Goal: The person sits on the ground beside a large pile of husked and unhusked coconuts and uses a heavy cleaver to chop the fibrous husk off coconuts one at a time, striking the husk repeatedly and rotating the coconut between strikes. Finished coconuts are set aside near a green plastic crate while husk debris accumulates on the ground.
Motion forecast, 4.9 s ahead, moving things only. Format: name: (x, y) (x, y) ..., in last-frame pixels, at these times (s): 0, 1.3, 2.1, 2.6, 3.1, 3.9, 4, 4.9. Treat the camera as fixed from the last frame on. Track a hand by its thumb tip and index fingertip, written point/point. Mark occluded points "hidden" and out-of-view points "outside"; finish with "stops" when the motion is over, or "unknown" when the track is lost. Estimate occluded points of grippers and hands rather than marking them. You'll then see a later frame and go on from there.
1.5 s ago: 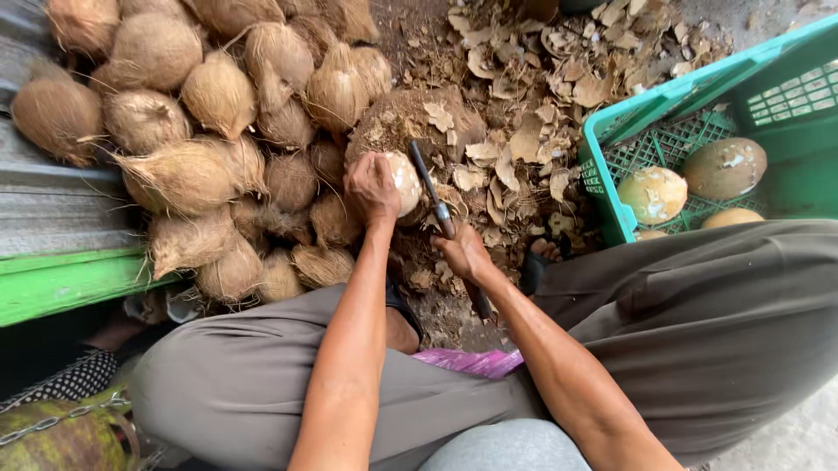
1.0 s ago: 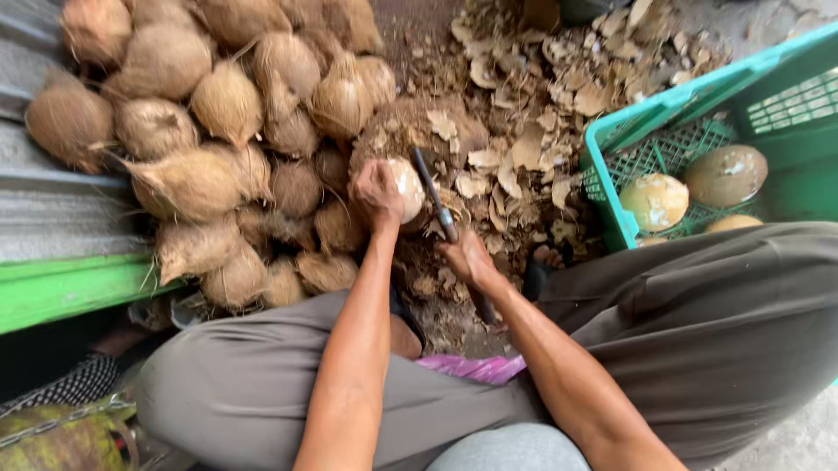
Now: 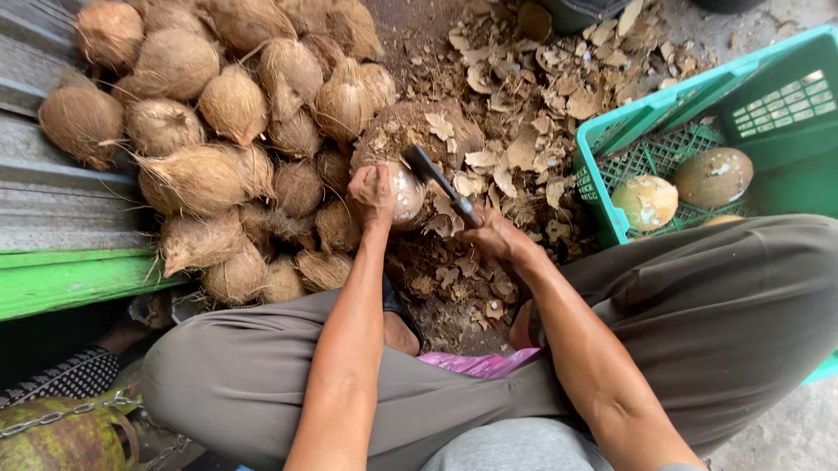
heavy cleaver: (461, 205) (474, 170) (443, 212) (441, 213) (459, 191) (448, 209) (459, 191) (447, 211)
right hand: (460, 235)/(474, 239) (444, 197)/(453, 215) (442, 241)/(453, 244) (438, 235)/(449, 244) (443, 214)/(457, 232) (442, 235)/(454, 246) (448, 220)/(458, 234) (436, 243)/(447, 256)

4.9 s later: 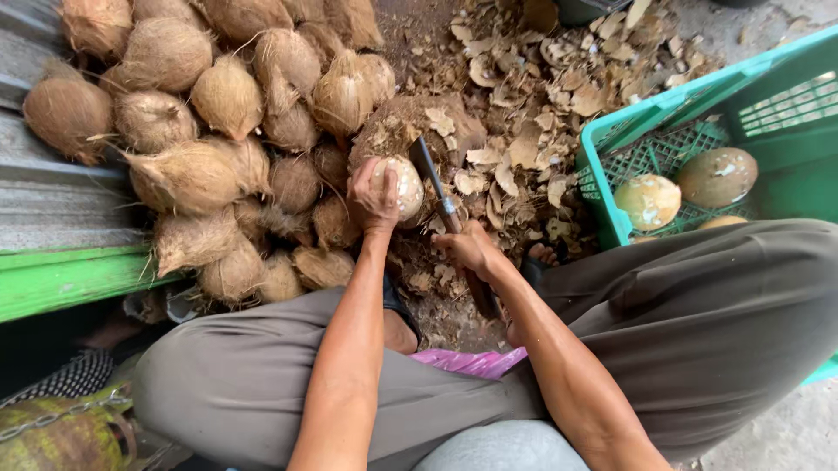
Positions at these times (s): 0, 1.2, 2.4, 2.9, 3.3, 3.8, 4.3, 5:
heavy cleaver: (446, 207) (469, 181) (456, 201) (507, 156) (463, 183) (441, 205) (452, 196) (459, 202)
left hand: (392, 162)/(386, 156) (397, 162)/(379, 154) (385, 152)/(383, 153) (402, 173)/(386, 160) (375, 152)/(381, 166) (379, 158)/(387, 172) (379, 155)/(387, 176) (382, 152)/(387, 161)
right hand: (435, 239)/(445, 252) (454, 211)/(463, 224) (457, 230)/(468, 235) (485, 187)/(493, 193) (452, 210)/(463, 222) (440, 221)/(450, 235) (445, 215)/(458, 231) (456, 226)/(478, 228)

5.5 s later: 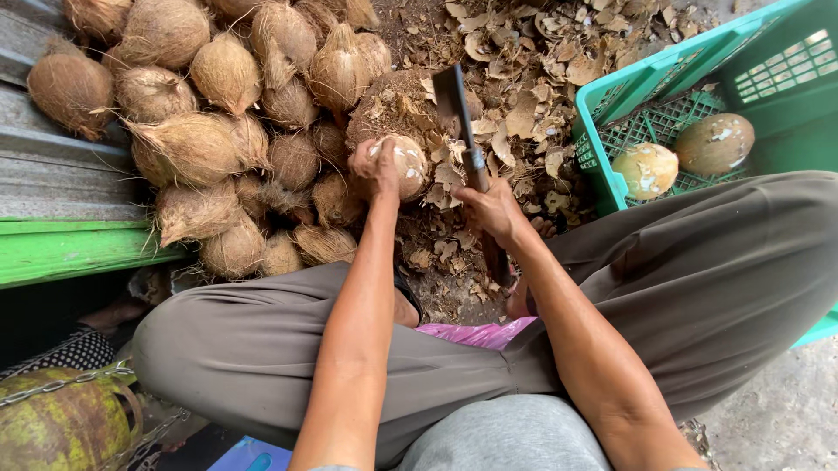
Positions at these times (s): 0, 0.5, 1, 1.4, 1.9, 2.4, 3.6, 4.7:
heavy cleaver: (475, 160) (445, 185) (452, 182) (443, 191) (448, 187) (442, 194) (452, 168) (445, 184)
right hand: (457, 193)/(467, 204) (439, 210)/(445, 218) (440, 202)/(459, 219) (440, 214)/(449, 221) (437, 214)/(445, 221) (431, 214)/(442, 224) (444, 192)/(458, 206) (446, 205)/(445, 218)

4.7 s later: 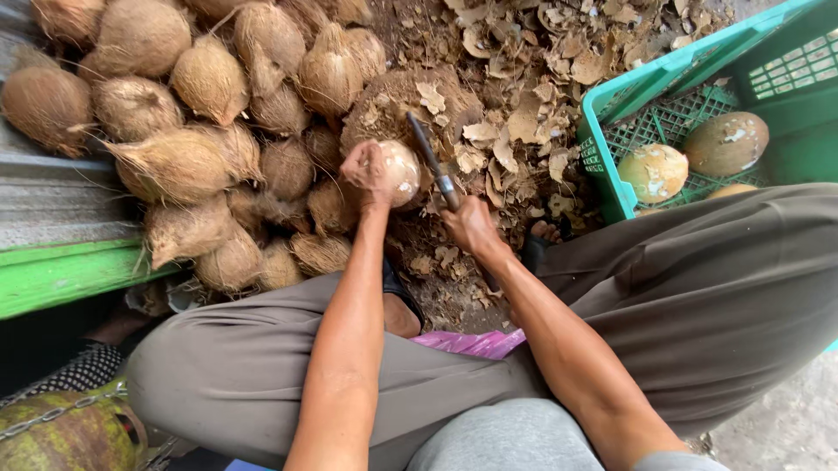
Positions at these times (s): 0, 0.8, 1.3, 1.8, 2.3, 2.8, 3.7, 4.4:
heavy cleaver: (444, 184) (430, 186) (437, 185) (438, 186) (447, 183) (448, 180) (475, 141) (443, 190)
left hand: (370, 131)/(378, 142) (384, 140)/(381, 138) (377, 133)/(381, 140) (377, 129)/(381, 133) (378, 129)/(385, 135) (384, 135)/(385, 142) (393, 162)/(380, 149) (378, 127)/(381, 151)
right hand: (446, 206)/(445, 220) (439, 212)/(437, 226) (439, 206)/(440, 215) (446, 211)/(444, 215) (443, 211)/(448, 221) (448, 220)/(454, 228) (455, 169)/(460, 182) (438, 214)/(456, 227)

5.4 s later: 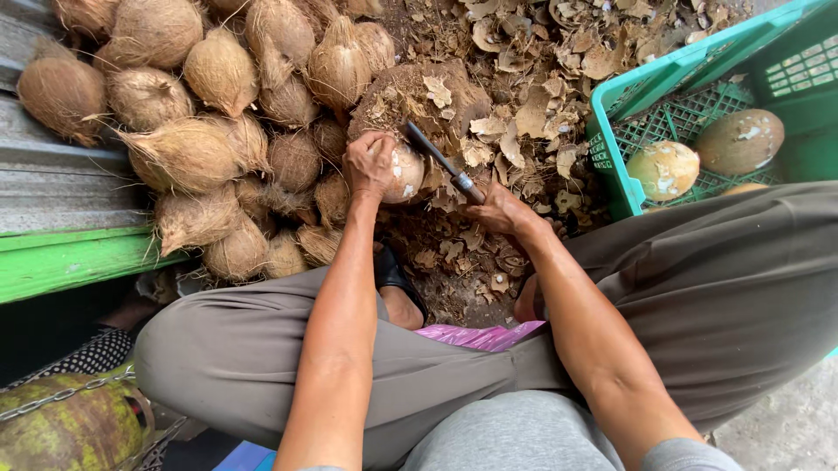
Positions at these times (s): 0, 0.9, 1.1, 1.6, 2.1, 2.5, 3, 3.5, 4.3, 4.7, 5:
heavy cleaver: (462, 182) (455, 172) (477, 143) (437, 192) (445, 183) (448, 182) (450, 183) (448, 187) (434, 170) (449, 188) (458, 188)
pale peeled coconut with white spots: (395, 171) (385, 181) (393, 174) (396, 166) (400, 167) (394, 168) (394, 170) (389, 177) (524, 100) (705, 169) (666, 168)
left hand: (385, 134)/(391, 142) (391, 175)/(364, 149) (412, 180)/(377, 136) (364, 133)/(383, 151) (363, 120)/(378, 142) (366, 131)/(379, 137) (368, 137)/(380, 144) (385, 149)/(371, 146) (547, 102)/(501, 58) (726, 190)/(724, 100) (388, 100)/(380, 95)
right hand: (461, 210)/(479, 213) (455, 197)/(462, 204) (469, 176)/(475, 187) (446, 206)/(450, 219) (444, 203)/(448, 221) (449, 203)/(457, 217) (454, 208)/(450, 215) (449, 213)/(455, 219) (432, 201)/(441, 206) (444, 211)/(459, 218) (453, 208)/(468, 216)

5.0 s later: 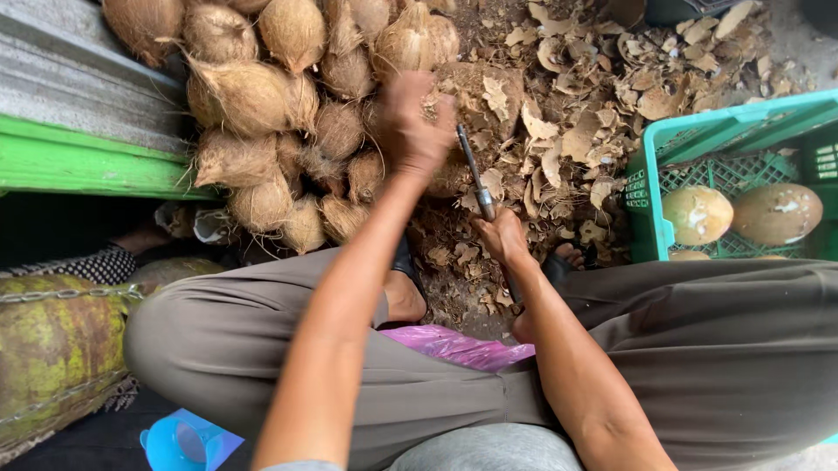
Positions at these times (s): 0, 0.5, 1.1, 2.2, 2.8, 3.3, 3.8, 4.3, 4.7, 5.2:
heavy cleaver: (483, 198) (502, 205) (505, 212) (524, 232) (581, 154) (553, 226) (640, 167) (476, 140) (609, 106) (575, 128)
round brown husked coconut: (144, 22) (144, 22) (144, 22) (153, 18) (271, 7) (410, 148) (412, 147) (401, 157) (409, 155) (449, 160)
large pointed tan husked coconut: (247, 96) (258, 97) (362, 117) (365, 124) stops
left hand: (439, 95)/(434, 88) (274, 138)/(253, 45) (372, 163)/(369, 80) (195, 26)/(109, 9) (315, 21)/outside (437, 159)/(392, 114) (450, 162)/(405, 107) (435, 175)/(381, 136) (444, 170)/(393, 125) (472, 150)/(441, 94)
right hand: (474, 215)/(487, 226) (490, 224)/(502, 239) (492, 226)/(504, 243) (509, 249)/(517, 260) (548, 176)/(556, 193) (553, 255)/(565, 239) (611, 191)/(621, 203) (471, 161)/(477, 167) (575, 130)/(579, 141) (555, 158)/(556, 161)

